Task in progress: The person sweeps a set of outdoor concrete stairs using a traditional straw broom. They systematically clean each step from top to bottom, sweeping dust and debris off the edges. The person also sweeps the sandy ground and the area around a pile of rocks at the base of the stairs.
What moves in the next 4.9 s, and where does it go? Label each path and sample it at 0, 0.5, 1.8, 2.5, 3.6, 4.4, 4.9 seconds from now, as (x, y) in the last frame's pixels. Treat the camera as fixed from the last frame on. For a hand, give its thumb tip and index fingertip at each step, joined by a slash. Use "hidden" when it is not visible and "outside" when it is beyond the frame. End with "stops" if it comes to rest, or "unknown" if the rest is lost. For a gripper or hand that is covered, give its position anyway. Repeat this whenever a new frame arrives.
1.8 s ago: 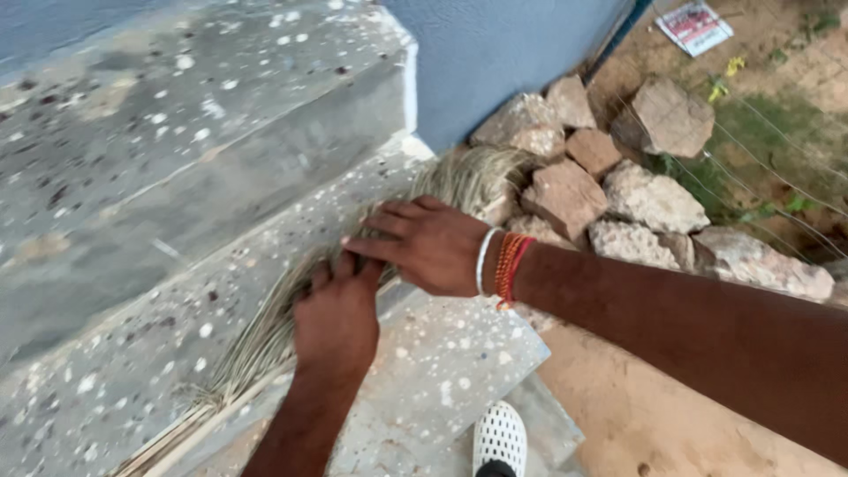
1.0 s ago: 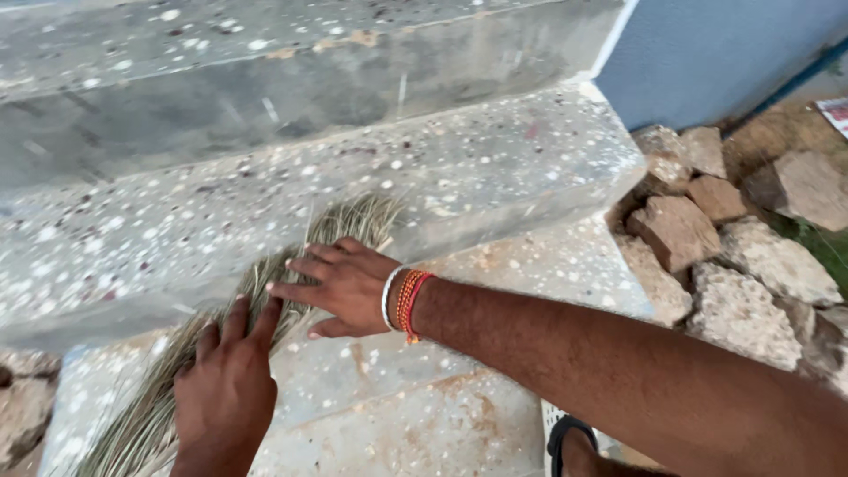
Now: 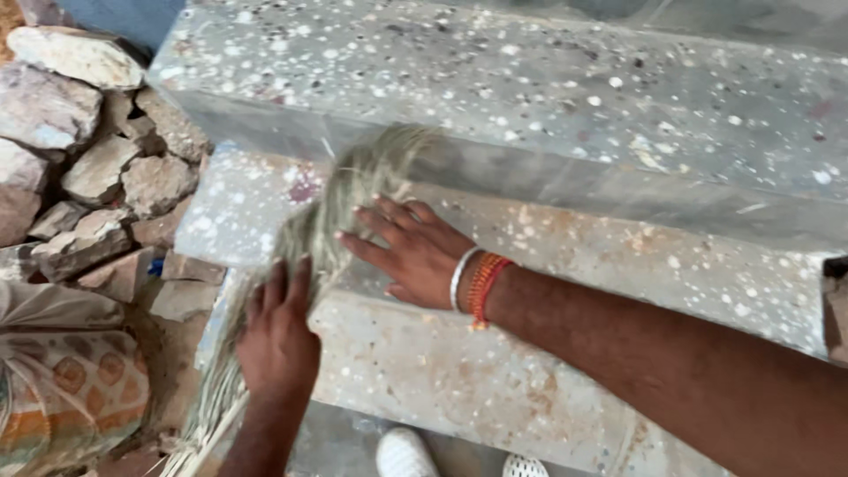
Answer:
straw broom: (294, 265) (185, 229) (206, 233) (229, 251) (210, 237) (282, 245) (276, 241)
left hand: (289, 322)/(300, 259) (202, 238)/(199, 211) (218, 246)/(234, 216) (236, 285)/(258, 252) (206, 262)/(233, 218) (307, 238)/(315, 234) (263, 280)/(288, 232)
right hand: (391, 292)/(340, 234) (276, 250)/(217, 198) (305, 243)/(251, 183) (283, 276)/(223, 214) (341, 267)/(307, 197) (393, 315)/(355, 244) (430, 312)/(394, 243)

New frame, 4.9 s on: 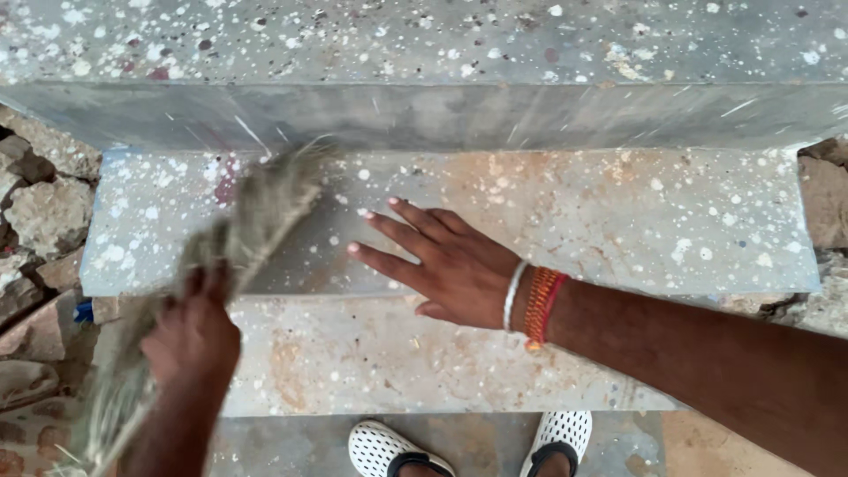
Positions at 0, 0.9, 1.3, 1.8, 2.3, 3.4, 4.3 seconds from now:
straw broom: (205, 272) (393, 301) (319, 268) (436, 290) (351, 232) (511, 287) (430, 248)
left hand: (202, 324)/(218, 256) (410, 331)/(421, 293) (319, 300)/(355, 245) (457, 327)/(483, 291) (341, 287)/(372, 237) (506, 335)/(534, 280) (436, 284)/(457, 231)
right hand: (421, 315)/(355, 244) (418, 254)/(349, 203) (437, 244)/(367, 200) (480, 287)/(424, 213) (502, 302)/(444, 251) (575, 317)/(532, 202) (591, 309)/(559, 214)

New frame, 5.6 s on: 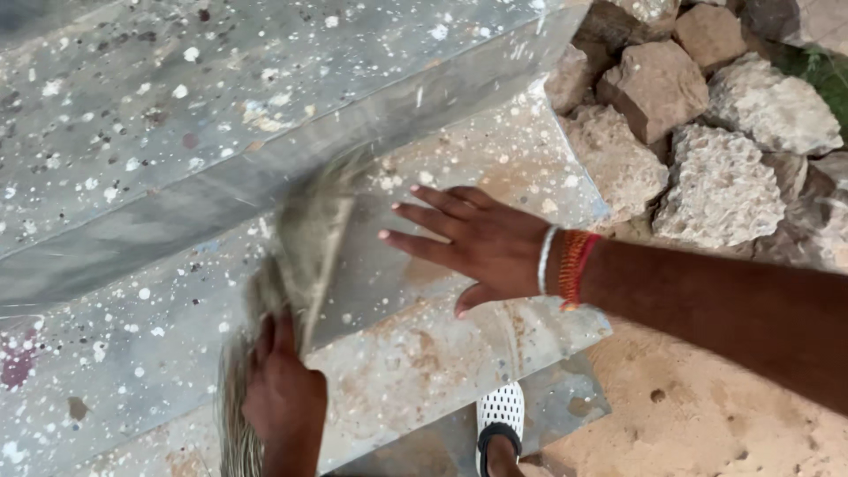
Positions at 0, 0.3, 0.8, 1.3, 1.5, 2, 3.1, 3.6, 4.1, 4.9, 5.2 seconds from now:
straw broom: (278, 311) (432, 273) (321, 238) (366, 221) (434, 220) (487, 192) (512, 245) (435, 285) (453, 216) (565, 250) (550, 230)
left hand: (308, 369)/(296, 307) (481, 286)/(467, 234) (331, 277)/(357, 228) (379, 250)/(405, 200) (460, 250)/(483, 214) (541, 200)/(537, 177) (516, 276)/(525, 235) (465, 325)/(456, 280) (471, 258)/(470, 218) (588, 279)/(613, 248) (557, 243)/(589, 215)
right hand: (465, 319)/(383, 232) (490, 296)/(410, 224) (519, 289)/(459, 178) (523, 294)/(481, 177) (536, 281)/(490, 165) (578, 280)/(545, 164) (548, 268)/(497, 176) (528, 295)/(469, 204) (596, 240)/(580, 118) (642, 194)/(632, 118) (640, 191)/(641, 115)

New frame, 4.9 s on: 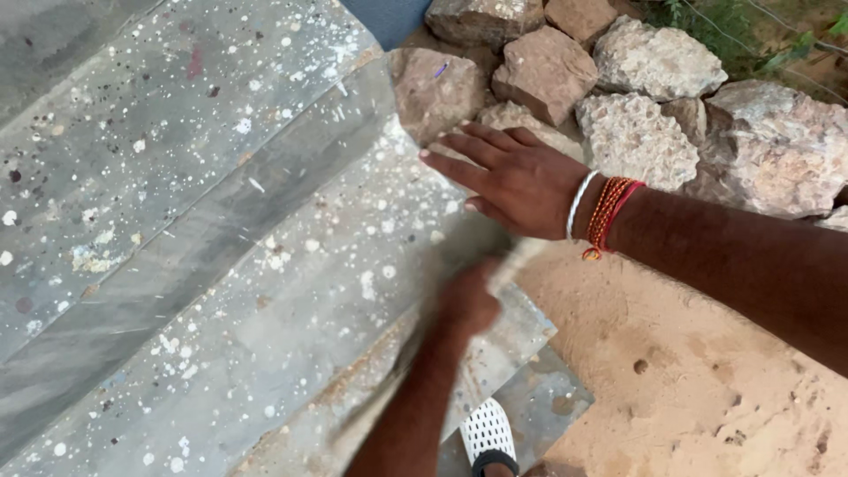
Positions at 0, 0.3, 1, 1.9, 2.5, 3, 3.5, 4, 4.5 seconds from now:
straw broom: (457, 272) (421, 265) (467, 258) outside outside outside outside outside outside
left hand: (486, 294)/(501, 255) (433, 276)/(453, 239) (493, 277)/(502, 226) outside outside outside outside outside outside
right hand: (476, 213)/(427, 151) (467, 214)/(428, 149) (454, 225)/(414, 162) outside outside outside outside outside outside

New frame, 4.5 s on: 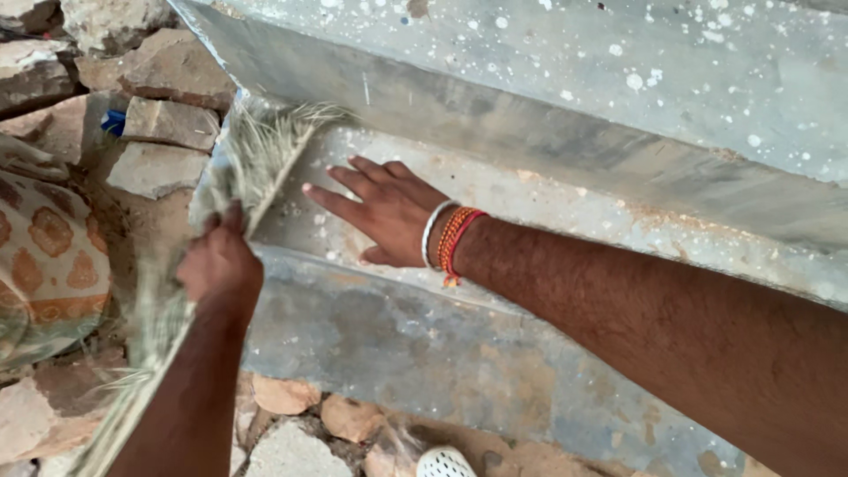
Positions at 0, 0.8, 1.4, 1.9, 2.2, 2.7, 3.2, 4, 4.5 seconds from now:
straw broom: (215, 232) (282, 268) (260, 232) (364, 280) (315, 218) (354, 257) (532, 324) (519, 324) (605, 321)
left hand: (227, 235)/(235, 204) (314, 276)/(301, 251) (286, 258)/(273, 225) (370, 295)/(368, 249) (340, 231)/(320, 221) (349, 299)/(360, 236) (517, 367)/(542, 306) (529, 357)/(510, 318) (605, 365)/(625, 308)
right hand: (368, 260)/(310, 186) (383, 354)/(288, 287) (451, 294)/(405, 201) (486, 284)/(455, 205) (483, 282)/(448, 216) (540, 297)/(504, 250) (660, 285)/(631, 237) (735, 299)/(729, 242) (754, 324)/(743, 268)

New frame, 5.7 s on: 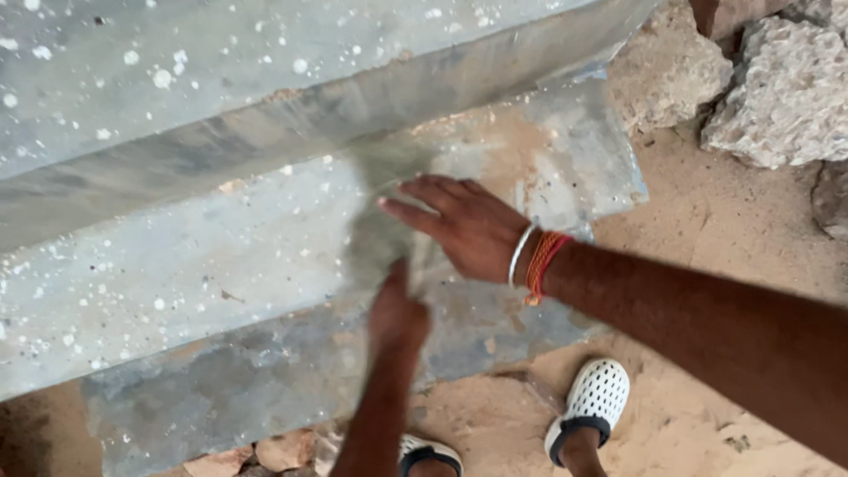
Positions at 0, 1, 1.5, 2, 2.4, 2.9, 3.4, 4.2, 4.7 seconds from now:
straw broom: (391, 272) (444, 264) (416, 238) (351, 263) (387, 236) (468, 193) (448, 223) (566, 165) (584, 156)
left hand: (408, 307)/(399, 256) (441, 316)/(439, 250) (426, 269)/(449, 224) (385, 290)/(358, 261) (379, 295)/(393, 232) (474, 219)/(499, 182) (467, 258)/(479, 212) (560, 188)/(598, 159) (575, 180)/(610, 146)
right hand: (459, 226)/(387, 196) (522, 211)/(461, 161) (550, 229)/(498, 182) (542, 220)/(488, 163) (559, 205)/(508, 152) (590, 206)/(541, 154) (616, 202)/(563, 148) (692, 208)/(659, 140) (701, 215)/(673, 153)

